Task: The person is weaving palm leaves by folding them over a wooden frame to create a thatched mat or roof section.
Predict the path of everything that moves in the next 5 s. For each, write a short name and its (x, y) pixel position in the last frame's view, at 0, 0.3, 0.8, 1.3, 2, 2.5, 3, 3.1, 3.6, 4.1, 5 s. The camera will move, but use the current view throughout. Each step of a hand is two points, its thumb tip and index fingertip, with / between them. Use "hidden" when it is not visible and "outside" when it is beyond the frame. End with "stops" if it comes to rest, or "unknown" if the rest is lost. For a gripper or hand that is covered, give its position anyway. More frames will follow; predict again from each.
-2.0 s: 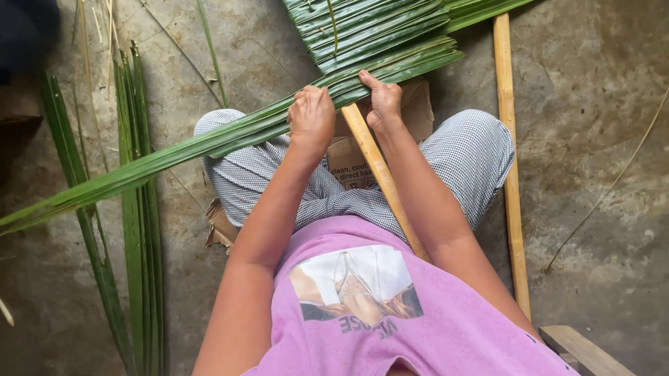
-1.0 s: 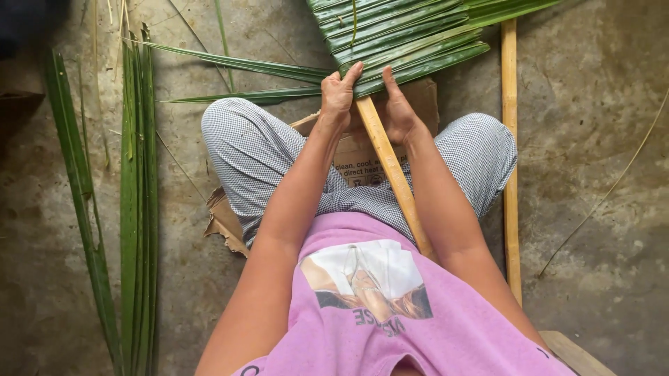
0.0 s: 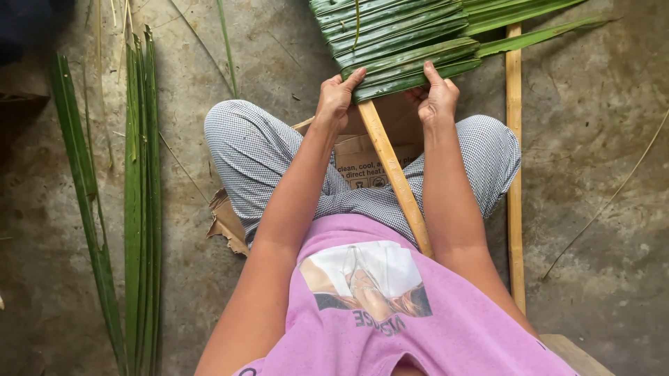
palm thatch panel on bamboo slat: (392, 38) (392, 40) (390, 40) (391, 40) (381, 27) (381, 27) (381, 27) (381, 27) (384, 35) (385, 30) (382, 29)
left hand: (366, 69)/(360, 74) (362, 68)/(344, 75) (362, 68)/(339, 85) (361, 67)/(339, 87) (357, 63)/(339, 84) (336, 69)/(352, 80) (329, 64)/(323, 89) (329, 64)/(323, 90) (329, 53)/(317, 80) (334, 58)/(323, 85) (344, 57)/(322, 82)
right hand: (426, 59)/(436, 81) (427, 58)/(433, 77) (426, 54)/(428, 70) (423, 40)/(426, 61) (424, 58)/(430, 83) (422, 55)/(424, 82) (423, 56)/(418, 88) (421, 55)/(415, 82) (420, 48)/(424, 81) (413, 37)/(423, 65) (411, 34)/(414, 57)

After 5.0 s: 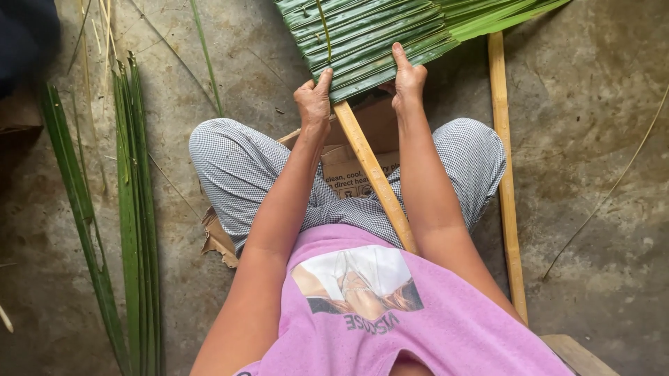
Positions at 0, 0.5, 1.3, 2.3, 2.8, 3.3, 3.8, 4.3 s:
palm thatch panel on bamboo slat: (364, 40) (361, 37) outside (375, 3) (372, 12) (373, 16) (367, 13) (369, 8)
long green palm leaf: (389, 65) (388, 67) (401, 54) (399, 53) (397, 56) (397, 59) (396, 58) (397, 54)
thin green stitching strip: (325, 26) (325, 26) outside outside outside (380, 12) (382, 21) (394, 47)
left hand: (329, 68)/(308, 95) (324, 67)/(323, 90) outside (339, 30)/(338, 31) (343, 42)/(338, 47) (347, 51)/(341, 54) stops
right hand: (394, 41)/(401, 62) (346, 65)/(347, 70) (361, 52)/(365, 70) (357, 52)/(359, 57) (356, 54)/(362, 60) (356, 56)/(361, 61) (358, 55)/(361, 61) (357, 46)/(361, 58)

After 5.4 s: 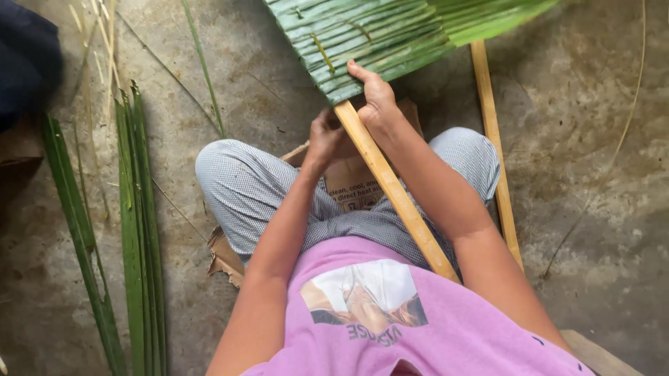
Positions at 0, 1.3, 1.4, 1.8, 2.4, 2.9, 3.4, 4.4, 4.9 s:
palm thatch panel on bamboo slat: (358, 40) (353, 54) (353, 54) (352, 54) (351, 55) (352, 55) (354, 56) (366, 55) (351, 54)
long green palm leaf: (389, 67) (385, 80) stops
thin green stitching strip: (358, 28) (354, 66) (355, 66) (357, 67) (357, 68) (356, 69) (350, 70) (331, 67) (351, 62)
left hand: (349, 126)/(347, 118) (333, 111)/(329, 123) (331, 109)/(326, 125) (333, 114)/(334, 118) (334, 112)/(335, 118) (340, 114)/(342, 115) (331, 99)/(328, 97) (309, 10)/(307, 23) (355, 87)/(369, 92)
right hand: (349, 66)/(352, 66) (345, 82)/(349, 80) (344, 82)/(349, 79) (345, 82)/(349, 80) (342, 81)/(350, 89) (343, 79)/(354, 92) (340, 80)/(354, 90) (337, 79)/(350, 94) (345, 91)/(345, 84)

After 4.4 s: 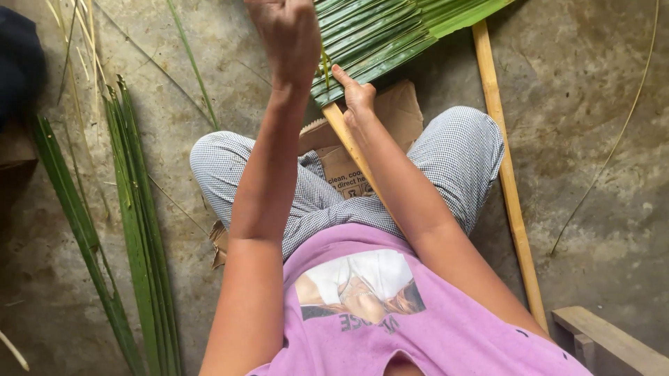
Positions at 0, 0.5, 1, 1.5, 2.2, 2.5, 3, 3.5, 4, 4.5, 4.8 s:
palm thatch panel on bamboo slat: (361, 40) (345, 40) (344, 44) (346, 43) (362, 37) (344, 39) stops
thin green stitching strip: (324, 57) (341, 48) (413, 170) (416, 173) (288, 98) (256, 80) stops
narrow green palm leaf: hidden hidden hidden hidden hidden hidden hidden (144, 235) (131, 267) (161, 270) (161, 270)
left hand: outside/(295, 10) (351, 77)/(366, 81) (427, 169)/(437, 187) (431, 175)/(443, 195) (285, 34)/(328, 32) (117, 111)/(196, 86) (143, 189)/(136, 190) (131, 193)/(128, 195) (125, 182)/(125, 182) (113, 171)/(104, 162) (135, 206)/(126, 208)
right hand: (332, 68)/(346, 82) (341, 79)/(340, 72) (331, 67)/(335, 66) (331, 67)/(336, 64) (355, 62)/(359, 65) (352, 58)/(365, 75) (369, 102)/(363, 108) (375, 98)/(370, 101) stops

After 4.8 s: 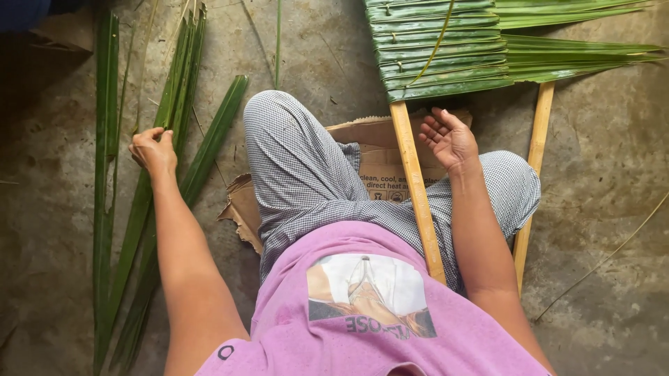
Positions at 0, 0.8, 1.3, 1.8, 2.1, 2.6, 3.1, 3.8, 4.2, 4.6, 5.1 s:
palm thatch panel on bamboo slat: (436, 45) (436, 45) (436, 45) (436, 45) (436, 45) (438, 38) (438, 23) (443, 21) (442, 26) stops
narrow green palm leaf: (184, 198) (184, 198) (184, 198) (184, 198) (200, 140) hidden hidden hidden hidden hidden hidden
long green palm leaf: (149, 172) (164, 162) (272, 140) (281, 179) (311, 172) (313, 197) (312, 179) (268, 62) (283, 91) (299, 89) (295, 99)
long green palm leaf: hidden hidden (178, 149) (168, 159) (168, 154) (180, 146) (185, 130) (271, 74) (279, 62) (287, 72) (290, 78)
left hand: (170, 130)/(161, 128) (152, 120)/(153, 121) (264, 123)/(267, 122) (214, 152)/(194, 143) (207, 143)/(189, 136) (191, 100)/(184, 91) (244, 88)/(241, 52) (375, 57)/(384, 30) (405, 62)/(409, 45) (410, 69)/(413, 53) (412, 69)/(408, 62)
right hand: (441, 109)/(434, 109) (440, 111)/(433, 110) (369, 115)/(359, 84) (356, 138)/(344, 117) (413, 134)/(412, 126) (413, 133)/(411, 121) (409, 96)/(400, 89) (429, 71)/(429, 67) (427, 76)/(418, 76) (427, 74)/(416, 78) (434, 69)/(421, 76)

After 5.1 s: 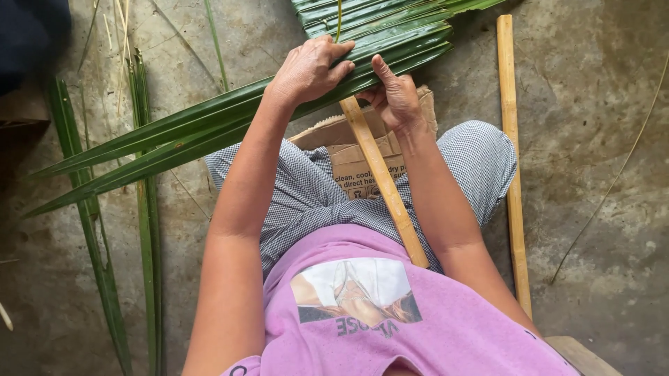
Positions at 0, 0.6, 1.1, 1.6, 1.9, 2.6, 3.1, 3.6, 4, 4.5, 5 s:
palm thatch panel on bamboo slat: (370, 16) (366, 12) outside stops
long green palm leaf: (230, 131) (241, 128) (235, 142) (261, 121) (255, 124) (261, 121) (257, 125) stops
long green palm leaf: (225, 108) (233, 103) (228, 120) (265, 98) (261, 102) (264, 104) (259, 108) (259, 105) (261, 105) (253, 110) (254, 112)
left hand: (351, 65)/(348, 57) (357, 65)/(358, 50) (356, 99)/(347, 62) (346, 98)/(340, 63) (346, 97)/(341, 64) (346, 100)/(341, 68) (345, 101)/(339, 69) (347, 101)/(342, 68) (348, 100)/(341, 68) (308, 91)/(303, 85) (301, 93)/(296, 98)
right hand: (374, 58)/(365, 67) (377, 57)/(371, 68) (378, 61)/(377, 61) (381, 52)/(380, 60) (382, 51)/(380, 58) (372, 55)/(364, 73) (354, 62)/(353, 70) (355, 59)/(355, 66) (359, 57)/(357, 66) stops

